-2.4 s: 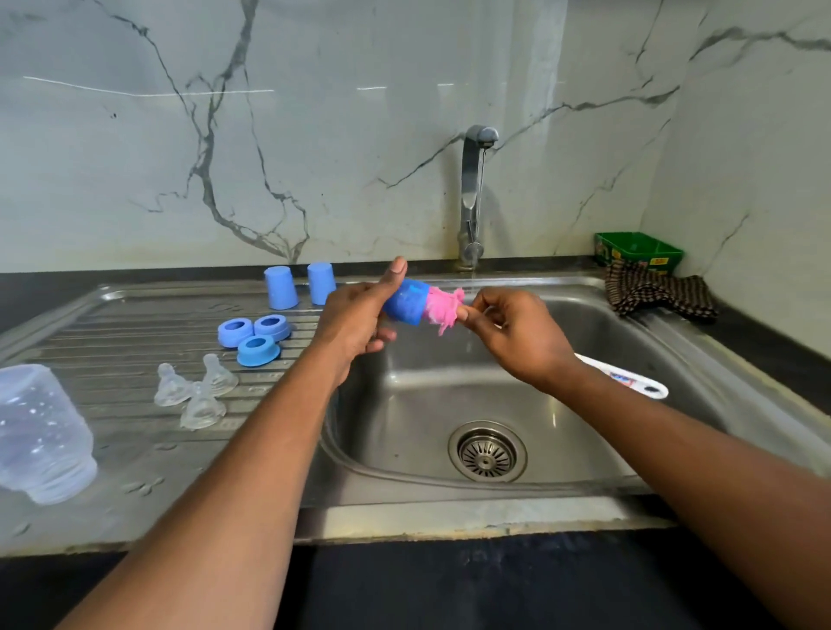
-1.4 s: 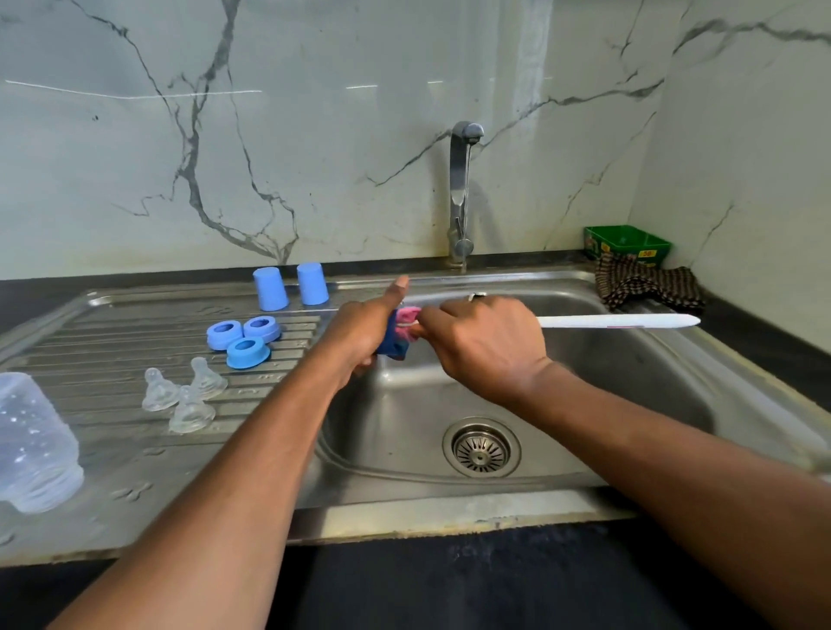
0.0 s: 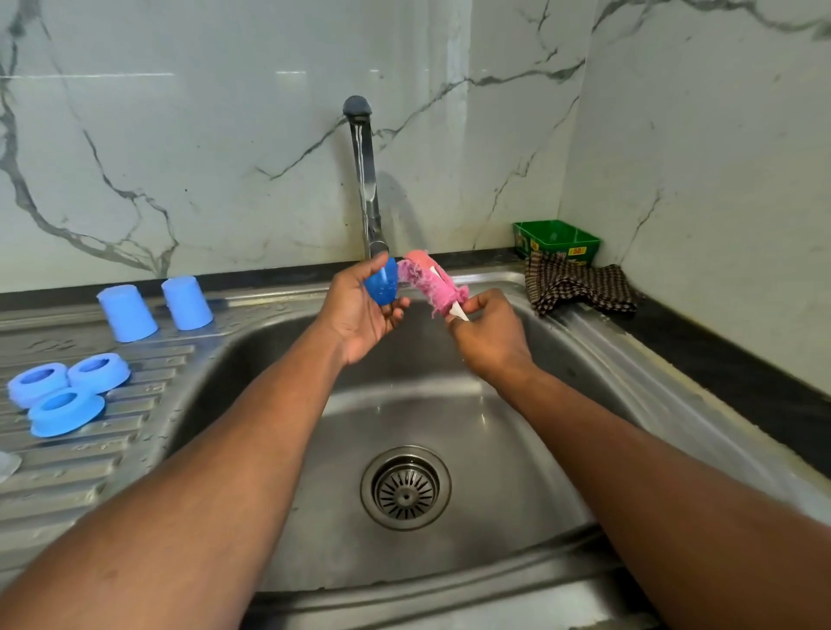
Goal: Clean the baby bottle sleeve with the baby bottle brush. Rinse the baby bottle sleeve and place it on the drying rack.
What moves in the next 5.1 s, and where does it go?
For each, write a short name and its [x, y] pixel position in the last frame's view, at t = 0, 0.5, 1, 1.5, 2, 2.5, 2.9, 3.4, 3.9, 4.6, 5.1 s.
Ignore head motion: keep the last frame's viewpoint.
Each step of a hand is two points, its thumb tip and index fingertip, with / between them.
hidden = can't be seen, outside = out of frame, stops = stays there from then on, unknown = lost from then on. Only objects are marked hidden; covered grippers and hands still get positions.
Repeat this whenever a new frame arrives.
translucent blue bottle cap: [380, 281] [395, 275] [384, 282] [377, 281] [372, 284] [384, 299] [381, 304] [388, 296] [395, 292] [374, 276] [370, 304]
pink and white bottle brush: [454, 309] [458, 309] [451, 313] [445, 314] [439, 316] [434, 317] [428, 317] [513, 270] [591, 262] [645, 318] [645, 318]
left hand: [389, 257]/[401, 273] [422, 270]/[389, 253] [421, 276]/[384, 277] [407, 274]/[376, 268] [372, 264]/[368, 272] [355, 286]/[404, 315] [372, 306]/[402, 311] [399, 283]/[379, 281] [407, 279]/[391, 270] [351, 268]/[360, 263] [343, 310]/[354, 311]
right hand: [445, 310]/[463, 309] [451, 310]/[464, 311] [447, 314]/[461, 317] [454, 318]/[455, 326] [449, 323]/[450, 332] [444, 325]/[445, 339] [438, 324]/[442, 336] [521, 287]/[515, 265] [604, 297]/[611, 281] [357, 306]/[376, 273] [354, 315]/[387, 291]

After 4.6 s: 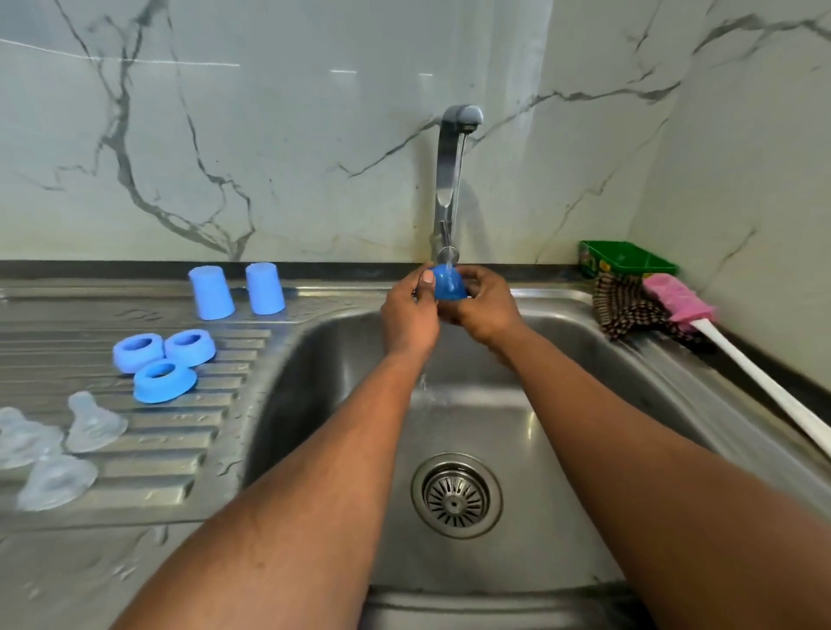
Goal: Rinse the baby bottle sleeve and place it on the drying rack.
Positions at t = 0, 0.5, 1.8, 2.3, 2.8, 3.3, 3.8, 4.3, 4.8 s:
translucent blue bottle cap: [447, 282] [439, 309] [443, 312] [443, 328] [438, 333] [441, 319] [440, 334] [433, 331] [326, 330]
left hand: [427, 271]/[433, 267] [411, 311]/[422, 314] [407, 299]/[416, 317] [385, 285]/[405, 308] [413, 205]/[435, 225] [405, 216]/[438, 237] [421, 211]/[449, 232] [437, 293]/[423, 280] [291, 382]/[279, 359]
right hand: [429, 309]/[448, 278] [424, 318]/[457, 298] [421, 326]/[435, 297] [419, 344]/[439, 316] [427, 357]/[440, 318] [415, 322]/[438, 313] [424, 348]/[440, 322] [414, 346]/[435, 322] [315, 339]/[331, 298]

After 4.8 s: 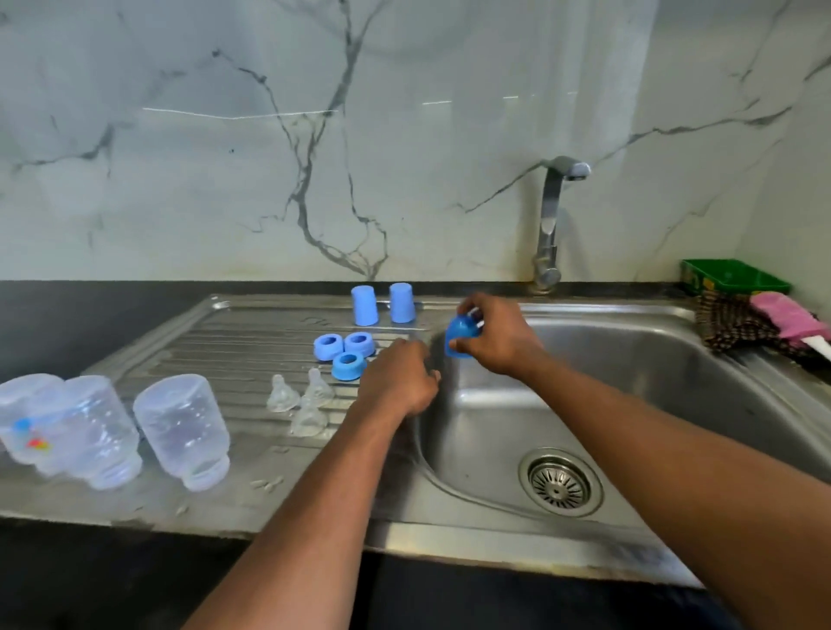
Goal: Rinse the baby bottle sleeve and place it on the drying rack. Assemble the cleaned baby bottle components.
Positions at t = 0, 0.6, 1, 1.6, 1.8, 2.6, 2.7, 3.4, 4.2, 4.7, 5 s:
translucent blue bottle cap: [460, 335] [388, 317] stops
turquoise bottle ring: [348, 366] [348, 366] [348, 366] hidden hidden hidden hidden [465, 247] [503, 372] [539, 349] [540, 343]
clear bottle nipple: [308, 420] [308, 420] [308, 420] hidden hidden [441, 380] [448, 376] [611, 251] [594, 379] [557, 359] [558, 349]
left hand: [438, 372]/[425, 355] [394, 357]/[394, 350] [399, 355]/[399, 350] [310, 351]/[331, 349] [295, 344]/[312, 338] [362, 364]/[338, 349] [359, 362]/[341, 348] [479, 252]/[515, 248] [514, 382]/[497, 381] [550, 337]/[540, 339] [548, 330]/[548, 336]
right hand: [450, 342]/[461, 311] [383, 333]/[388, 302] [404, 340]/[407, 314] [299, 419]/[325, 373] [289, 434]/[319, 410] [433, 406]/[440, 380] [441, 399]/[444, 374] [618, 259]/[592, 254] [601, 387]/[597, 381] [546, 375]/[546, 356] [547, 373]/[562, 325]

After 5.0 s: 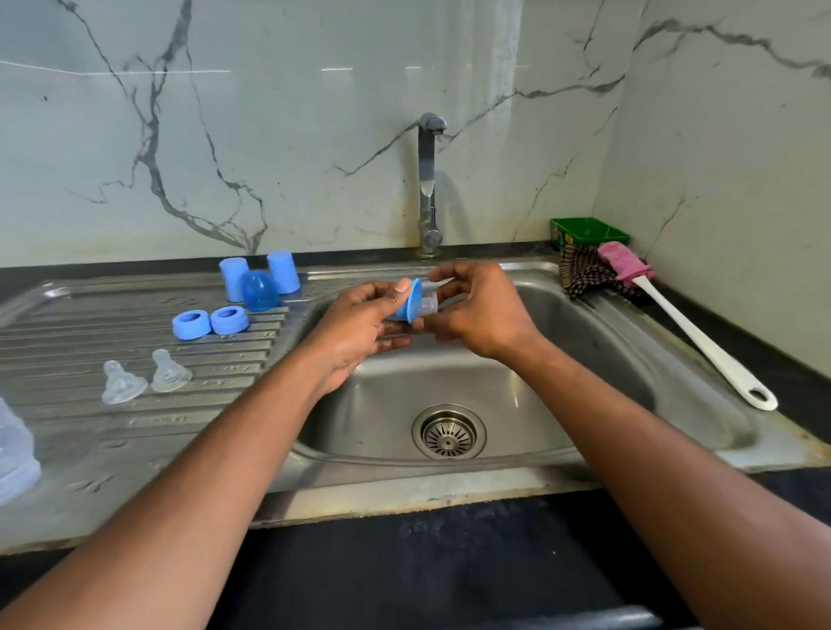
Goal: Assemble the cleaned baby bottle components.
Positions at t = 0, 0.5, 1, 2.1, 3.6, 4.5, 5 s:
turquoise bottle ring: [409, 300] [408, 295] [409, 294] [413, 310] [338, 343] [234, 347] [182, 349]
clear bottle nipple: [427, 304] [421, 296] [420, 296] [416, 311] [342, 322] [233, 327] [175, 330]
clear bottle nipple: [169, 373] [169, 373] [169, 373] [169, 373] hidden [208, 316] [339, 334]
left hand: [409, 284]/[414, 291] [394, 281]/[412, 288] [396, 281]/[418, 295] [400, 311]/[404, 312] [254, 323]/[241, 300] [212, 295]/[192, 305] [258, 302]/[253, 299]
right hand: [413, 327]/[427, 279] [404, 315]/[421, 280] [395, 315]/[429, 286] [390, 334]/[408, 301] [324, 368]/[332, 334] [240, 343]/[224, 310] [345, 358]/[354, 333]

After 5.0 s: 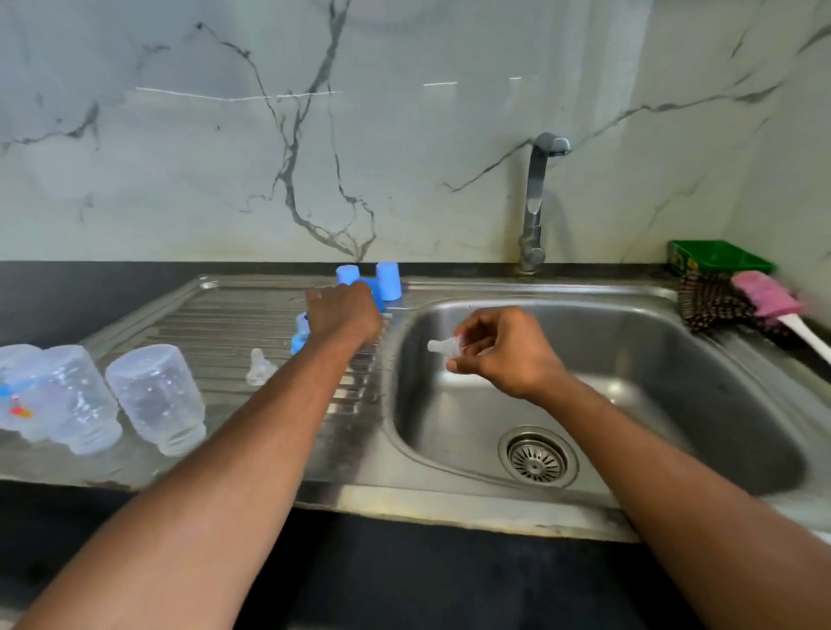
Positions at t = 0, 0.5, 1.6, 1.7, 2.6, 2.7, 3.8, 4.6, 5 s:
periwinkle bottle ring: hidden hidden [505, 325] [510, 325] [522, 314] [517, 317] [525, 309] [510, 316] [524, 334]
clear bottle nipple: [445, 347] [451, 346] [521, 325] [525, 325] [525, 316] [520, 318] [527, 312] [508, 316] [513, 325]
left hand: [370, 308]/[365, 304] [358, 307]/[359, 296] [497, 305]/[511, 319] [500, 306]/[514, 318] [505, 321]/[523, 319] [506, 325]/[525, 320] [507, 295]/[522, 306] [501, 315]/[517, 318] [513, 307]/[506, 315]
right hand: [448, 370]/[457, 347] [455, 368]/[462, 346] [512, 341]/[525, 311] [508, 343]/[525, 310] [506, 330]/[519, 291] [502, 334]/[512, 299] [502, 325]/[519, 292] [495, 333]/[500, 295] [506, 349]/[519, 309]

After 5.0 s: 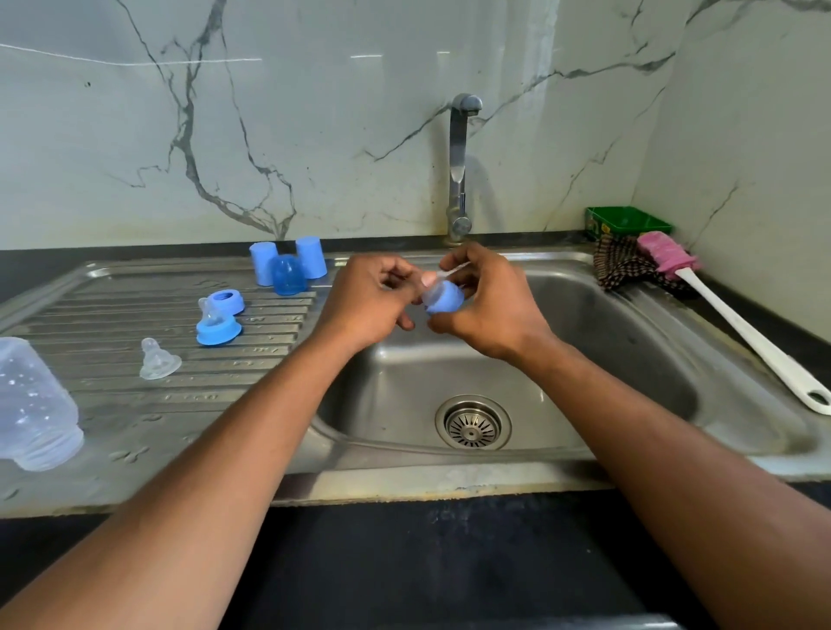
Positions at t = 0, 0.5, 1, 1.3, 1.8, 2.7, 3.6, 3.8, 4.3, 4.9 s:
periwinkle bottle ring: [445, 299] [390, 329] [246, 301] [245, 311] stops
periwinkle bottle ring: [227, 303] [227, 303] [227, 303] [227, 303] [210, 289] [498, 297] [494, 288] [542, 209] [485, 321] [479, 284]
clear bottle nipple: [432, 290] [394, 310] [250, 284] [240, 292] stops
clear bottle nipple: [158, 360] [158, 360] hidden hidden hidden [441, 263] [421, 325] [405, 248] [414, 348] [437, 297]
left hand: [433, 273]/[427, 281] [281, 308]/[273, 289] [235, 331]/[193, 281] [191, 345]/[159, 297] [159, 319]/[154, 291] [439, 253]/[428, 252] [425, 323]/[418, 305] [393, 246]/[381, 235] [428, 341]/[419, 319] [432, 275]/[427, 287]
right hand: [429, 317]/[440, 275] [383, 352]/[395, 325] [248, 312]/[251, 273] [233, 293]/[232, 268] [205, 305]/[198, 279] [491, 275]/[468, 289] [481, 281]/[466, 275] [550, 188]/[520, 173] [468, 340]/[471, 300] [446, 300]/[439, 292]

